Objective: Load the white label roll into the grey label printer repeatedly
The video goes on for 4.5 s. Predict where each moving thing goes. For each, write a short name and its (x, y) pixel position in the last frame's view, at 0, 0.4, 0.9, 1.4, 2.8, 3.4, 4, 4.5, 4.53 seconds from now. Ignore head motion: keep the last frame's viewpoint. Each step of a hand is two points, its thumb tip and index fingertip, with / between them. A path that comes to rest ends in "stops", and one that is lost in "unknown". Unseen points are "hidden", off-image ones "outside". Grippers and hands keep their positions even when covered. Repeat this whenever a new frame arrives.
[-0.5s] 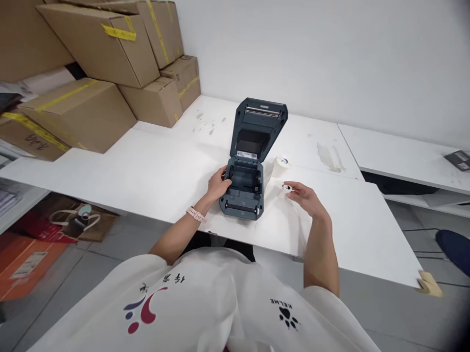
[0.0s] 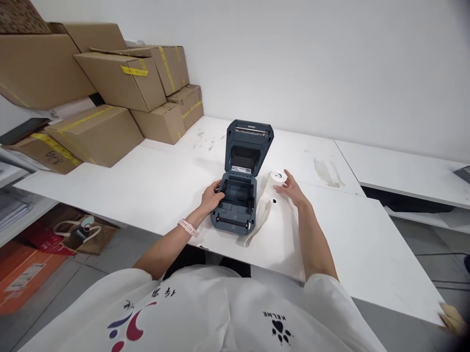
grey label printer: (239, 181) (242, 180) (241, 179) (240, 179) (232, 199) (237, 198) stops
large white label roll: (277, 180) (259, 185) (235, 193) (230, 193) hidden hidden hidden hidden hidden
left hand: (222, 196)/(224, 180) (223, 196)/(225, 180) (222, 196)/(224, 181) (222, 196)/(224, 181) (210, 182)/(208, 164) (236, 191)/(234, 172) (221, 233)/(218, 249) (204, 215)/(206, 228) (201, 212)/(206, 223)

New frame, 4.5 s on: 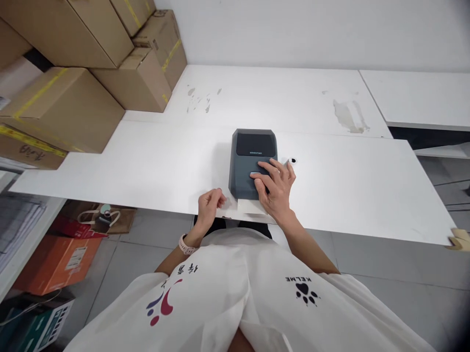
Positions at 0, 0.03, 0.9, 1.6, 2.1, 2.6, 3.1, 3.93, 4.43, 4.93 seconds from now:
grey label printer: (253, 163) (253, 164) (257, 159) (257, 141) stops
large white label roll: hidden hidden (253, 159) (249, 158) (297, 125) (289, 134) stops
small white label roll: (292, 161) (292, 161) (292, 161) (292, 161) (292, 161) (292, 161) (294, 164) (247, 167) (249, 168) (251, 171)
left hand: (222, 190)/(226, 202) (218, 187)/(224, 197) (230, 163)/(229, 146) (234, 165)/(233, 155) (234, 165)/(233, 154) (234, 165)/(233, 155) (234, 165)/(234, 155) (242, 163)/(235, 152) (244, 163)/(237, 153) (250, 197)/(231, 172)
right hand: (257, 179)/(251, 178) (257, 179)/(251, 179) (282, 155)/(306, 121) (246, 165)/(241, 146) (286, 142)/(290, 104) (283, 140)/(296, 117) (289, 171)/(285, 163) (252, 188)/(243, 182) (251, 198)/(243, 189) (319, 40)/(278, 54)

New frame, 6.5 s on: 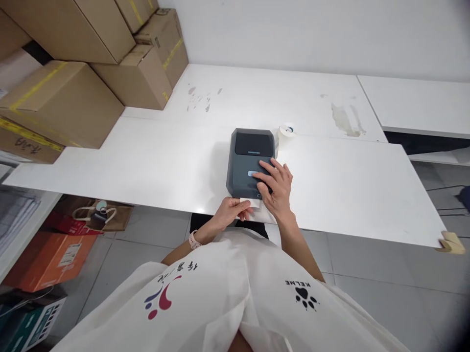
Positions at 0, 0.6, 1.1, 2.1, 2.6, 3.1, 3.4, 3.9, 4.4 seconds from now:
grey label printer: (251, 162) (252, 160) (254, 141) (253, 139) stops
large white label roll: (286, 134) (286, 134) (286, 134) (286, 134) (287, 135) (280, 130) (247, 153) (247, 157) (248, 156)
small white label roll: (248, 167) (248, 167) (248, 167) (292, 163) (287, 163) stops
left hand: (252, 200)/(253, 212) (217, 171)/(218, 181) (240, 163)/(232, 142) (232, 164)/(231, 142) stops
right hand: (260, 179)/(252, 174) (282, 163)/(290, 121) (281, 84)/(283, 54) (290, 170)/(289, 160) (284, 143)/(294, 125) (272, 141)/(270, 135) (248, 166)/(244, 150) (241, 187)/(238, 174) (239, 190)/(236, 178)

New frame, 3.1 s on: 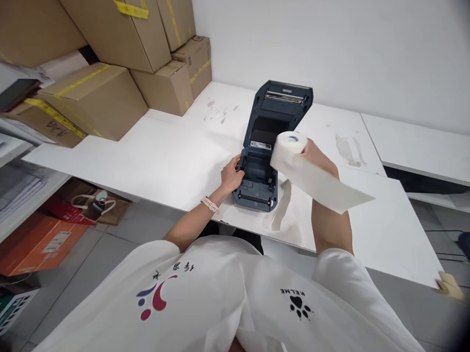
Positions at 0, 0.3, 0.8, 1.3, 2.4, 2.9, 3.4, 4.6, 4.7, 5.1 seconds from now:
grey label printer: (263, 154) (264, 152) (263, 155) (263, 152) (262, 153) (260, 175) (261, 173) (262, 174) (260, 176) (259, 178)
large white label roll: (289, 151) (256, 166) (256, 170) stops
left hand: (240, 174)/(242, 155) (240, 174)/(242, 155) (240, 174)/(243, 156) (241, 173)/(242, 155) (248, 198)/(238, 179) (228, 177)/(235, 176) (249, 186)/(233, 173) (251, 212)/(246, 227) (241, 205)/(236, 224) (239, 199)/(234, 181)
right hand: (282, 159)/(280, 154) (255, 178)/(253, 163) (246, 196)/(245, 184) (244, 199)/(243, 187) (311, 102)/(315, 88) (280, 187)/(266, 184) (271, 194)/(261, 184) (264, 193)/(259, 187) (262, 191)/(258, 187) (264, 203)/(272, 185)

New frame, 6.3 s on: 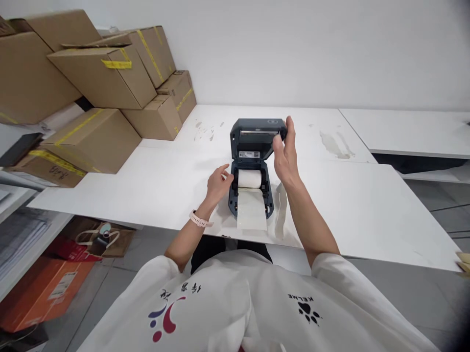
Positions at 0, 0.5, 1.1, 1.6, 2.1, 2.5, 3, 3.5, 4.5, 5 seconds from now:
grey label printer: (253, 166) (252, 162) (252, 162) (252, 163) (252, 164) (253, 163) (252, 161) (252, 161) (252, 183) (251, 183)
large white label roll: (250, 179) (249, 179) (287, 153) (279, 157) (275, 159) stops
small white label roll: (285, 183) (285, 183) (285, 183) (285, 183) (289, 178) (245, 181) (247, 184) (247, 184) hidden hidden
left hand: (232, 174)/(230, 164) (233, 185)/(233, 175) (233, 184)/(233, 174) (233, 185)/(234, 174) (233, 185)/(234, 175) (234, 184)/(234, 174) (239, 183)/(233, 171) (242, 181)/(237, 172) (223, 190)/(222, 184) (244, 194)/(237, 181)
right hand: (278, 139)/(291, 113) (247, 162)/(247, 148) (281, 168)/(277, 139) (275, 164)/(282, 149) (286, 182)/(278, 172) (245, 180)/(240, 175) (248, 206)/(244, 198) (249, 208)/(242, 202) (283, 176)/(262, 175) (265, 196)/(253, 189)

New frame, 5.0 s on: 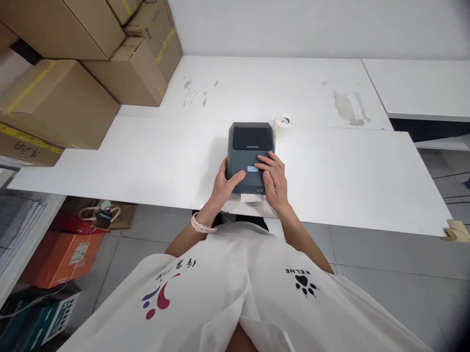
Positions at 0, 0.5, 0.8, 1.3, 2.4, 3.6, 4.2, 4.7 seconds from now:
grey label printer: (250, 157) (249, 157) (249, 157) (251, 152) (252, 132) stops
large white label roll: (282, 126) (282, 126) (282, 126) (282, 126) (282, 126) (276, 127) (246, 155) (247, 154)
small white label roll: hidden hidden hidden (248, 158) (284, 149) hidden (287, 152) (287, 152)
left hand: (243, 171)/(235, 156) (251, 196)/(250, 208) (249, 196)/(249, 211) (230, 158)/(226, 149) (231, 160)/(224, 135) (232, 161)/(224, 136) (233, 159)/(224, 137) (236, 156)/(227, 141)
right hand: (267, 172)/(253, 164) (263, 175)/(252, 167) (254, 179)/(250, 170) (293, 115)/(306, 65) (283, 160)/(272, 148) (265, 147)/(261, 133) (243, 172)/(236, 159) (242, 188)/(234, 174)

